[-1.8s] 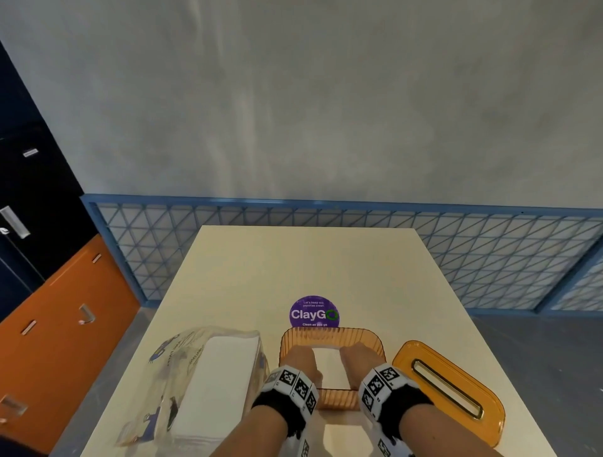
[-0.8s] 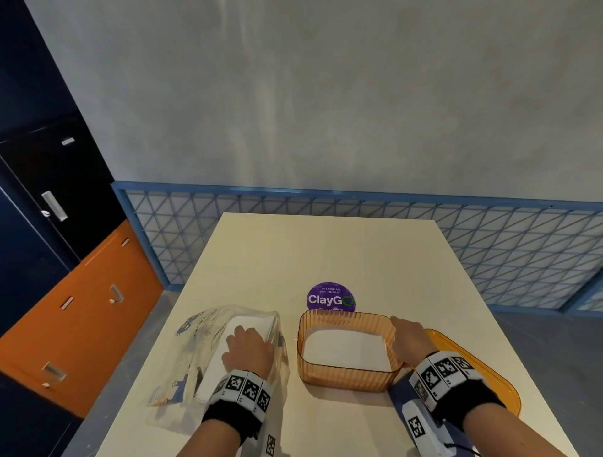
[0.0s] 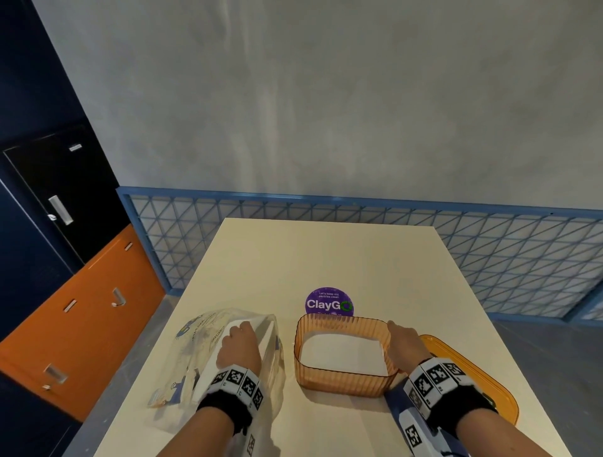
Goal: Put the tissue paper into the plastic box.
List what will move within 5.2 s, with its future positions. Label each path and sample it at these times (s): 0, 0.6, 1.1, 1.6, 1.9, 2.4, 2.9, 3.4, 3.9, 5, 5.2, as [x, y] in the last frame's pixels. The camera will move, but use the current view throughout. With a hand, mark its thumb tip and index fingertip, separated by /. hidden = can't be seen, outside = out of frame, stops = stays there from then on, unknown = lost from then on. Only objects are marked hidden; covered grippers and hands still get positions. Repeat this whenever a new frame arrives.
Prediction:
bunch of white tissues: [247, 337] [269, 303] [236, 321] [232, 362] [229, 355] [230, 357] [330, 336] [348, 347] [347, 351] [342, 355] [342, 355]
left hand: [248, 341]/[244, 323] [260, 321]/[266, 310] [219, 344]/[192, 315] [201, 367]/[201, 337] [195, 364]/[188, 333] [200, 365]/[187, 339] [291, 321]/[279, 297] [309, 330]/[317, 301] [326, 346]/[329, 330] [269, 345]/[247, 340] [271, 349]/[248, 340]
right hand: [393, 339]/[389, 327] [292, 276]/[283, 313] [270, 304]/[259, 294] [265, 352]/[257, 333] [267, 350]/[259, 332] [273, 351]/[265, 333] [363, 325]/[358, 316] [379, 335]/[376, 327] [355, 357]/[346, 337] [388, 331]/[378, 311] [391, 332]/[381, 312]

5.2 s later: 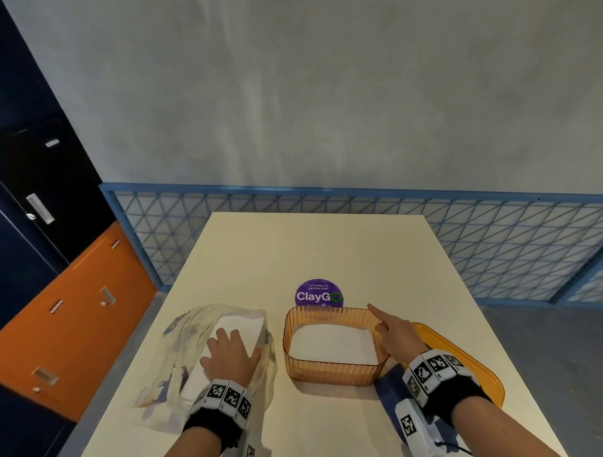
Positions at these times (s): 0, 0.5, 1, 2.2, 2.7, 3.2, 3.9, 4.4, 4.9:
bunch of white tissues: hidden hidden [230, 339] [240, 321] [195, 340] [206, 348] [324, 326] [331, 337] [331, 344]
left hand: [260, 343]/[236, 335] [247, 334]/[238, 338] [244, 350]/[242, 332] [205, 354]/[175, 333] [174, 354]/[168, 338] [176, 370]/[172, 354] [285, 309]/[284, 313] [295, 330]/[299, 311] [309, 343]/[309, 334]
right hand: [379, 322]/[369, 302] [380, 323]/[370, 301] [381, 323]/[370, 300] [261, 298]/[256, 298] [249, 315]/[241, 305] [259, 331]/[253, 322] [359, 304]/[359, 300] [363, 326]/[363, 306] [353, 362]/[341, 334]

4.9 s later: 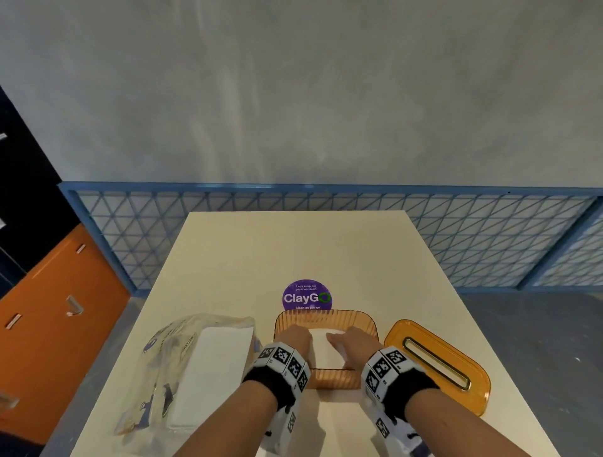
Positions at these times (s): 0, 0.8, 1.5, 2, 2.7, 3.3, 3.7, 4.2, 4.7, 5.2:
bunch of white tissues: hidden hidden hidden hidden [210, 313] [214, 312] [194, 335] [200, 362] [207, 348] [317, 329]
left hand: [300, 348]/[299, 338] [237, 351]/[219, 345] [235, 349]/[220, 352] [237, 359]/[220, 351] [192, 335]/[199, 339] [181, 330]/[161, 318] [168, 358]/[159, 336] [159, 381]/[156, 362] [159, 358]/[150, 335] [277, 318]/[266, 295]
right hand: [346, 364]/[333, 336] [369, 321]/[363, 302] [365, 321]/[353, 301] [367, 321]/[352, 301] [313, 290]/[310, 289] [224, 303]/[212, 293] [227, 318]/[222, 306] [237, 336]/[232, 324] [244, 317]/[241, 307] [355, 303]/[348, 298]

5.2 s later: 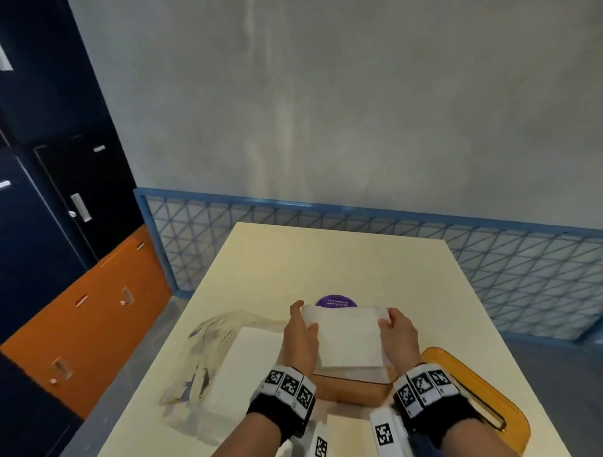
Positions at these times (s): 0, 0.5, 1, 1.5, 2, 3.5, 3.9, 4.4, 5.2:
bunch of white tissues: [347, 337] [353, 352] [348, 356] [347, 363] [347, 363] [347, 363] [347, 363] [347, 363] hidden
bunch of white tissues: hidden hidden hidden hidden hidden hidden [255, 302] [314, 301] [351, 357]
left hand: [311, 322]/[302, 300] [318, 349]/[319, 307] [323, 358]/[334, 343] [328, 336]/[337, 321] [279, 356]/[247, 339] [267, 364]/[253, 341] [239, 322]/[245, 311] [266, 315]/[253, 297] [310, 347]/[309, 306]
right hand: [386, 320]/[379, 314] [378, 347]/[370, 330] [360, 365]/[350, 351] [365, 340]/[355, 325] [398, 342]/[389, 318] [396, 345]/[384, 321] [359, 298]/[358, 293] [312, 292]/[311, 288] [384, 348]/[384, 339]

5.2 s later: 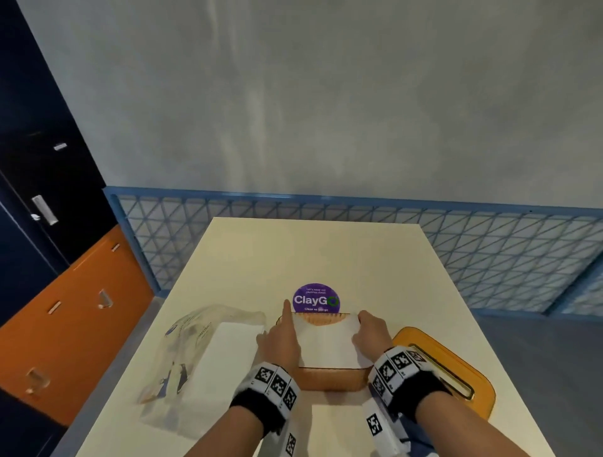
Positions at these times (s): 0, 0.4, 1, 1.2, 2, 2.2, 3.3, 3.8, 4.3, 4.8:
bunch of white tissues: hidden hidden hidden hidden [233, 316] [260, 288] [320, 321] [326, 346] stops
left hand: [287, 335]/[284, 296] [318, 355]/[322, 333] [255, 320]/[250, 308] [262, 346]/[241, 339] [219, 331]/[223, 329] [239, 302]/[245, 300] [283, 323]/[270, 298] [283, 338]/[291, 302] [306, 338]/[301, 352] [298, 318]/[297, 305]
right hand: [359, 331]/[359, 322] [342, 351]/[328, 332] [354, 316]/[347, 297] [370, 324]/[366, 307] [365, 318]/[364, 302] [324, 281]/[318, 297] [352, 320]/[345, 311] [359, 334]/[355, 314] [345, 361]/[324, 331] [348, 326]/[339, 313]

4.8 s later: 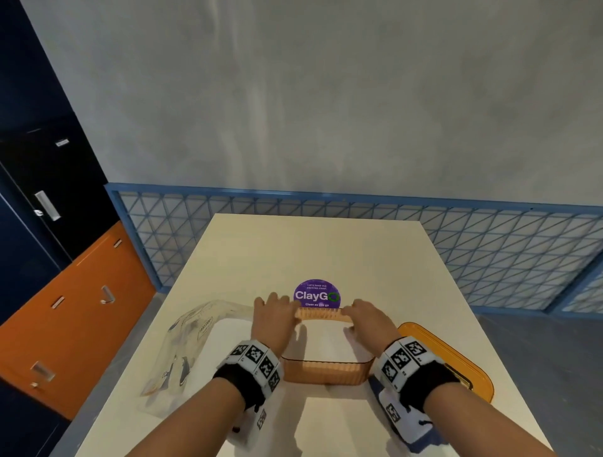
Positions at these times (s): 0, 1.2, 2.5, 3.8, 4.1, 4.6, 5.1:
bunch of white tissues: hidden [232, 337] [317, 274] [323, 342] stops
left hand: [299, 313]/[298, 300] [240, 351]/[240, 339] [275, 261]/[265, 254] [298, 342]/[317, 333] [295, 346]/[318, 330] [244, 312]/[246, 306] [247, 342]/[235, 336]
right hand: [348, 321]/[340, 308] [371, 330]/[369, 306] [332, 267]/[326, 263] [341, 351]/[327, 319] [342, 357]/[328, 326] [366, 315]/[366, 296] [372, 323]/[366, 310]

